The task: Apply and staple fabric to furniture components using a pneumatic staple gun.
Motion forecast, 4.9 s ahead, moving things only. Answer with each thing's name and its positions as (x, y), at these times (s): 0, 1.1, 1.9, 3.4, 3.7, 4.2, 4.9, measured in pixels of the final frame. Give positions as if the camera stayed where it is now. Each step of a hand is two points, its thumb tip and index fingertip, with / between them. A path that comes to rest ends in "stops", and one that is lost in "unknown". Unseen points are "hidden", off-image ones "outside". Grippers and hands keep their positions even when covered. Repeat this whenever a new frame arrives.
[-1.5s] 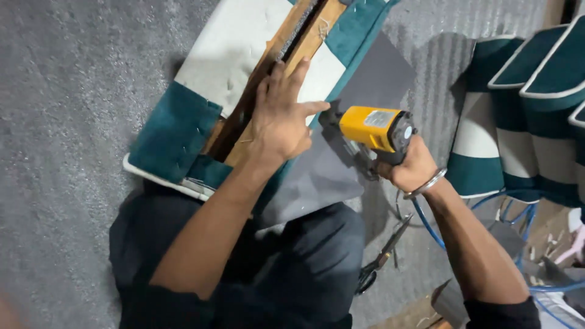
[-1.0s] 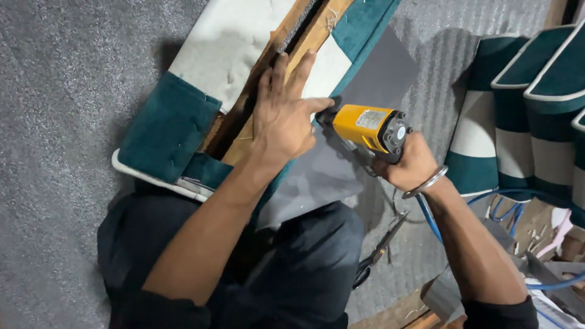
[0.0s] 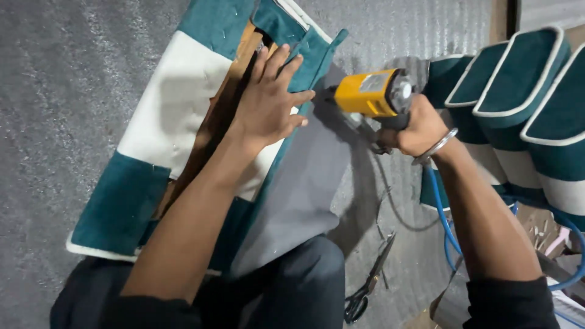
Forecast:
yellow pneumatic staple gun: (373, 95) (386, 73) (375, 63) (358, 87) (349, 95) (374, 84) (355, 109)
teal and white upholstered wooden panel: (206, 137) (202, 146) (198, 150) (202, 145) (199, 144) (199, 140) (199, 133)
left hand: (306, 123)/(313, 97) (311, 111)/(314, 94) (311, 113)/(314, 91) (312, 115)/(292, 119) (304, 121)/(307, 79) (303, 126)/(309, 81) (290, 126)/(302, 105)
right hand: (384, 136)/(368, 112) (398, 112)/(387, 94) (392, 100)/(377, 82) (380, 124)/(369, 110) (374, 130)/(364, 117) (387, 123)/(373, 107) (366, 147)/(355, 124)

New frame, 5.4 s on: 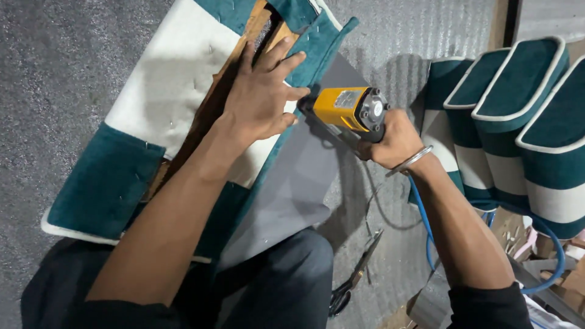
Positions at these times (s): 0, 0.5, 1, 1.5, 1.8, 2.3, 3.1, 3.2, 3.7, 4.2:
yellow pneumatic staple gun: (347, 110) (340, 120) (338, 122) (338, 125) (335, 130) (330, 133) (318, 142) (318, 141) (379, 153) (358, 163)
teal and white upholstered wooden panel: (201, 114) (199, 114) (199, 112) (201, 110) (202, 112) (200, 110) (202, 108) (203, 107) (217, 108) (216, 84)
left hand: (295, 122)/(306, 99) (284, 131)/(306, 96) (283, 132)/(306, 100) (287, 140)/(307, 97) (282, 139)/(306, 98) (272, 145)/(304, 98) (261, 158)/(304, 93) (260, 157)/(304, 93) (267, 174)/(272, 100) (262, 169)/(251, 95)
right hand: (363, 147)/(357, 131) (355, 152)/(349, 138) (349, 151)/(346, 137) (354, 159)/(348, 145) (344, 162)/(342, 148) (348, 162)/(344, 152) (340, 172)/(336, 161) (340, 172)/(337, 162) (379, 188)/(376, 164) (361, 203)/(357, 183)

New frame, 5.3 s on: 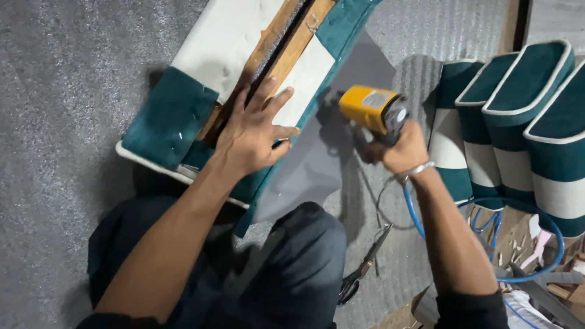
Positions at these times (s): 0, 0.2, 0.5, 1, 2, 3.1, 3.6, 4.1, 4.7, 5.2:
yellow pneumatic staple gun: (373, 111) (396, 75) (388, 59) (389, 59) (360, 210) (352, 211) (382, 202) (340, 127) (330, 114) (324, 125)
teal and white upholstered wooden panel: (254, 78) (249, 81) (248, 80) (248, 77) (218, 70) (230, 71) (248, 62) (229, 72) (224, 76) (224, 78)
teal fabric sheet with grey backing: (324, 137) (324, 137) (324, 137) (324, 137) (290, 124) (259, 97) (327, 98) stops
left hand: (287, 147)/(293, 136) (285, 148)/(291, 137) (284, 151)/(290, 139) (285, 150)/(291, 139) (307, 50)/(293, 29) (295, 45)/(266, 6) (287, 131)/(298, 120) (271, 136)/(275, 128) (267, 149)/(274, 128) (269, 142)/(272, 135)
right hand: (372, 149)/(369, 126) (394, 110)/(384, 87) (394, 94)/(384, 72) (396, 93)/(388, 72) (343, 229)/(373, 217) (338, 230)/(366, 217) (372, 225)/(379, 213) (347, 161)/(338, 137) (341, 145)/(330, 126) (335, 153)/(330, 137)

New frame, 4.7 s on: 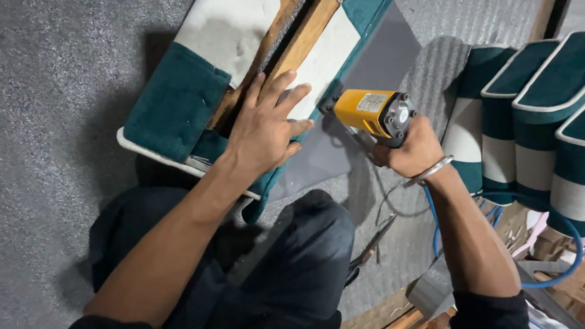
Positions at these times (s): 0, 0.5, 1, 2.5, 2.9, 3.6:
yellow pneumatic staple gun: (372, 115) (368, 132) (364, 148) (343, 176) (339, 184) (330, 194)
left hand: (300, 149)/(309, 127) (303, 143)/(306, 135) (306, 146)/(298, 139) (294, 159)/(283, 148) (296, 160)/(282, 150) (284, 173)/(278, 151)
right hand: (380, 150)/(370, 128) (373, 158)/(367, 140) (368, 168)/(361, 146) (353, 181)/(347, 162) (352, 186)/(346, 171) (350, 190)/(348, 183)

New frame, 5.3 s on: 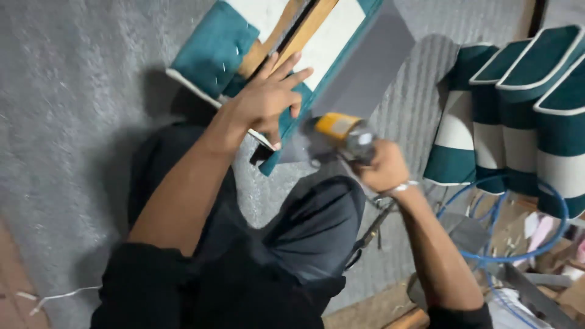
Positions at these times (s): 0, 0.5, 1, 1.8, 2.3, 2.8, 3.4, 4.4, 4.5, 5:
yellow pneumatic staple gun: (345, 134) (372, 236) (386, 238) (386, 238) (386, 238) (397, 225) outside outside outside (372, 232)
teal and white upholstered wooden panel: (276, 46) outside outside outside outside outside outside outside outside outside
teal fabric sheet with grey backing: (356, 73) (333, 67) (345, 59) (321, 52) (307, 64) (310, 60) (303, 47) (306, 45) (311, 42) (297, 65)
left hand: (281, 135)/(290, 106) (250, 70)/outside (247, 44)/(253, 4) outside (313, 7)/outside (321, 2)/outside outside outside outside (125, 110)/(103, 95)
right hand: (356, 162)/(359, 152) (348, 248)/(368, 242) (370, 201)/(378, 201) (334, 64)/(345, 49) unknown

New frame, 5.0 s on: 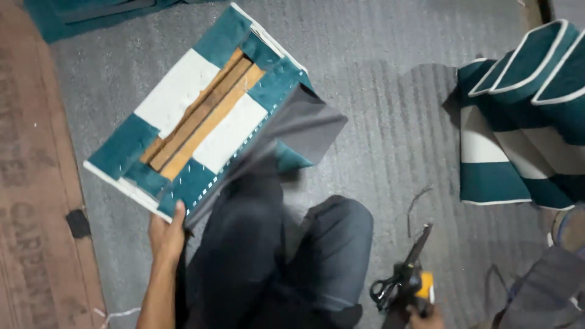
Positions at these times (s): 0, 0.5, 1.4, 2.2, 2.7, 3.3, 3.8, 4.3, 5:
yellow pneumatic staple gun: (420, 288) outside hidden hidden hidden (387, 316) (335, 240) (204, 162) (213, 160)
teal and white upholstered wooden panel: (199, 117) (182, 8) (215, 60) (204, 95) (205, 98) (213, 105) (214, 111) (210, 116) (205, 118)
teal fabric sheet with grey backing: (292, 137) (278, 29) (307, 85) (293, 109) (297, 113) (300, 119) (296, 115) (284, 104) (277, 106)
left hand: (172, 204)/(162, 196) (219, 88)/(217, 91) (195, 139)/(157, 95) (249, 153)/(244, 139) (251, 155)/(243, 143) (254, 159)/(254, 156) (247, 169)/(256, 159) (242, 161)/(252, 159) (231, 156)/(244, 155)
right hand: (409, 305)/(424, 292) (364, 298)/(373, 285) (292, 167)/(290, 152) (305, 164)/(311, 164) (315, 169)/(325, 160) (371, 325)/(382, 325) (395, 264)/(393, 247) (303, 182)/(299, 171) (310, 179)/(314, 174)

